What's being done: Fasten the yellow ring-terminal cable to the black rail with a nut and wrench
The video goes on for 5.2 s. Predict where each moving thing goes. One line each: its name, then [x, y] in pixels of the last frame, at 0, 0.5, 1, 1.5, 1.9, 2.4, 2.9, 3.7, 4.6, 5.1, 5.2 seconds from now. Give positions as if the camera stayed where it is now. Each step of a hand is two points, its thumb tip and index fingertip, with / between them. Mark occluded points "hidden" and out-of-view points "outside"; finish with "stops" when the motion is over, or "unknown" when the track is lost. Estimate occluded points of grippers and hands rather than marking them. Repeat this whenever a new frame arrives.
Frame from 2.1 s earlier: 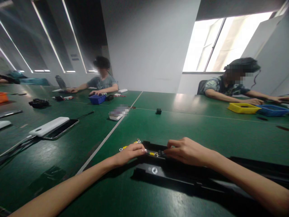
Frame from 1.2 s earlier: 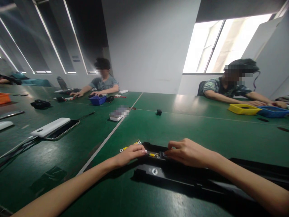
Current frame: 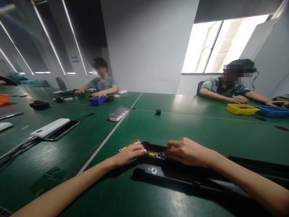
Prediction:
left hand: [147, 151]/[143, 157] [146, 151]/[144, 157] [147, 151]/[145, 157] [147, 151]/[145, 157] [146, 151]/[147, 158] [145, 151]/[148, 159] [145, 151]/[150, 158] stops

